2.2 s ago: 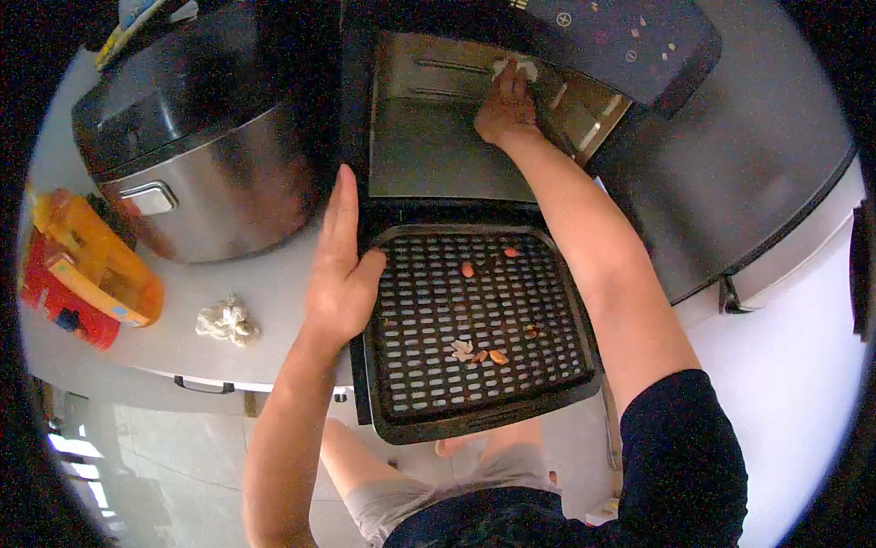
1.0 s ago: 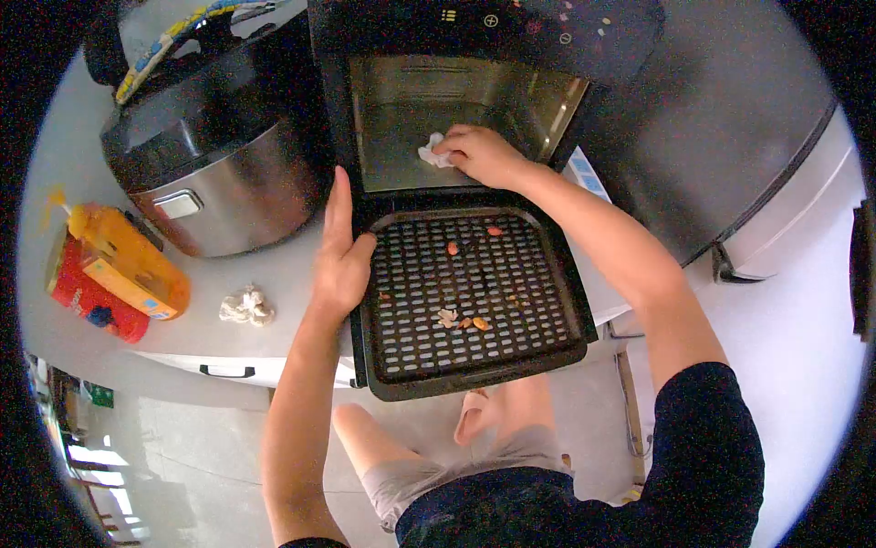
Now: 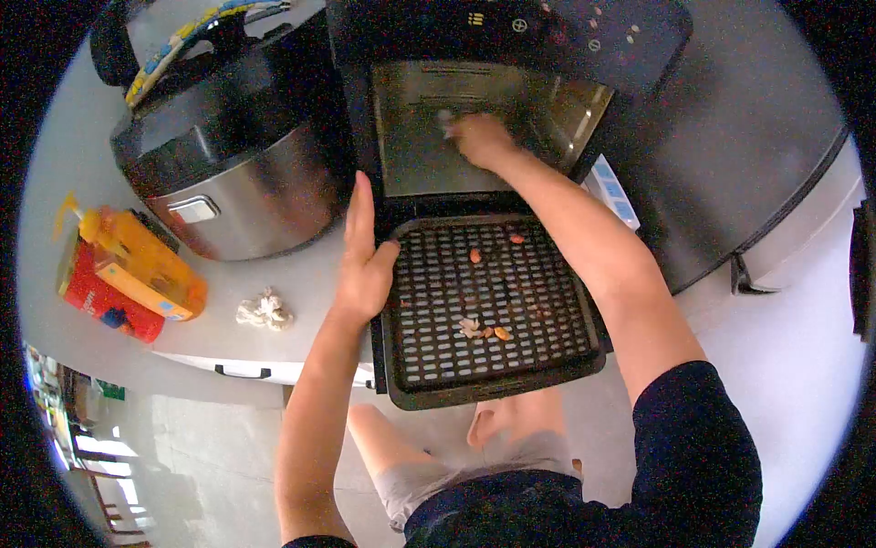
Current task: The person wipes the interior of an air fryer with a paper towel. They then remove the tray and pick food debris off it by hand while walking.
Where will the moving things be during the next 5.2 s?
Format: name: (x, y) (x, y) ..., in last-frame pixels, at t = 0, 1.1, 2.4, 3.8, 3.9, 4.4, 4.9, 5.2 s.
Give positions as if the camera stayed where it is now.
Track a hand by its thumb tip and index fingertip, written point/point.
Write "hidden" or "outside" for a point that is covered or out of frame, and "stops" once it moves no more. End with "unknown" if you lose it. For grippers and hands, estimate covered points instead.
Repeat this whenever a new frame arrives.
crumpled white paper towel: (448, 123) (485, 106) hidden (448, 167) (469, 178) (517, 194) (628, 304) (617, 310)
left hand: (381, 246)/(358, 174) (383, 246)/(359, 177) (384, 241)/(358, 175) (382, 244)/(361, 175) (381, 246)/(359, 177) (379, 235)/(359, 177) (378, 311)/(370, 303) (397, 334)/(381, 326)
right hand: (450, 147)/(436, 144) (489, 115)/(485, 105) (401, 121)/(398, 102) (458, 177)/(443, 172) (479, 187)/(458, 181) (522, 200)/(519, 195) (620, 272)/(609, 277) (603, 285)/(593, 281)

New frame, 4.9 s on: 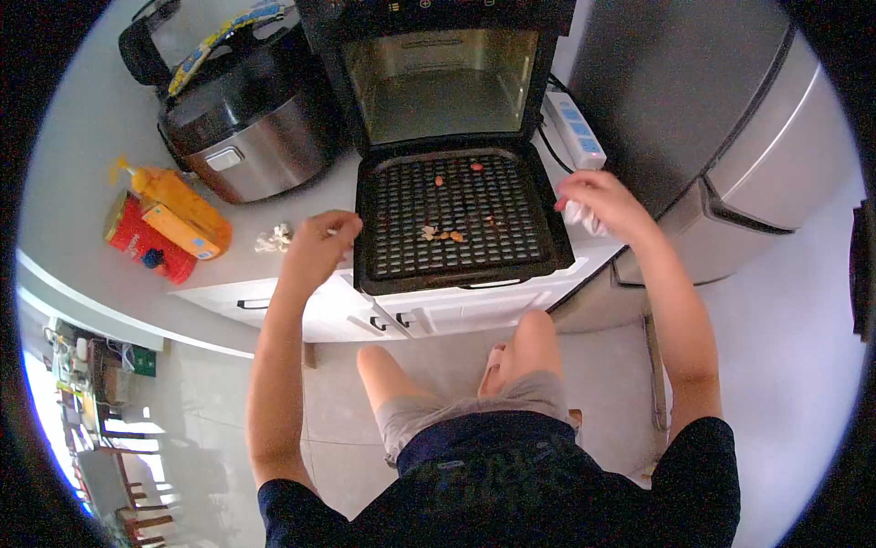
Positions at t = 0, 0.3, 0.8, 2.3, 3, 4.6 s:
black perforated air fryer tray: (456, 216) (456, 215) (455, 217) (244, 355) (234, 361) (212, 365)
crumpled white paper towel: (580, 215) (572, 222) (566, 221) (295, 233) (293, 236) hidden
small food scraps: (442, 234) (442, 234) (442, 234) (235, 389) (238, 384) (218, 376)
left hand: (355, 219)/(354, 219) (367, 233)/(361, 235) (374, 229)/(381, 235) (198, 414)/(205, 405) (205, 423)/(212, 414) (182, 420)/(195, 417)
right hand: (565, 182)/(560, 192) (551, 196)/(547, 197) (542, 202)/(540, 204) (290, 243)/(285, 231) (277, 222)/(270, 237) (214, 293)/(217, 307)

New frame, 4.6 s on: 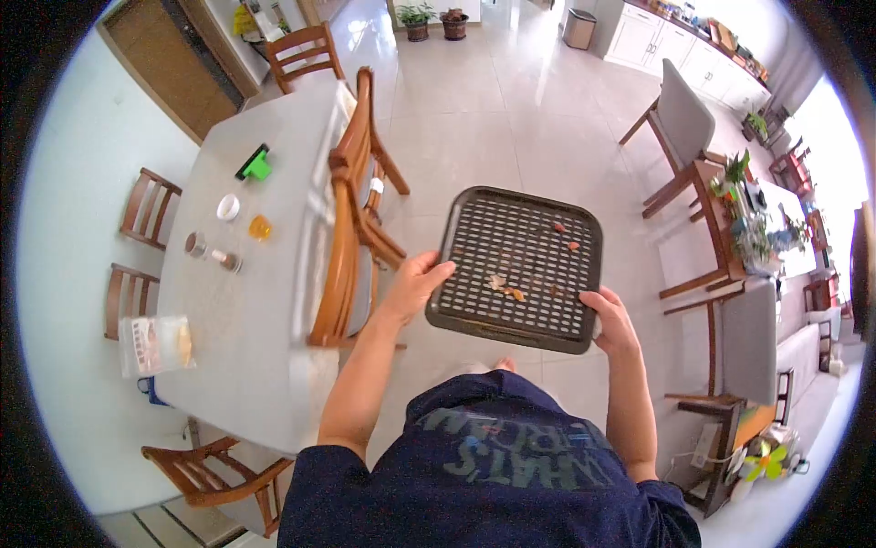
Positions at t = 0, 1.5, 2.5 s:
black perforated air fryer tray: (517, 269) (397, 65) (331, 40)
small food scraps: (505, 288) (395, 69) hidden
left hand: (452, 262)/(459, 262) (387, 64)/(386, 63) (334, 27)/(333, 27)
right hand: (585, 293)/(574, 283) (431, 54)/(426, 59) (351, 29)/(348, 33)

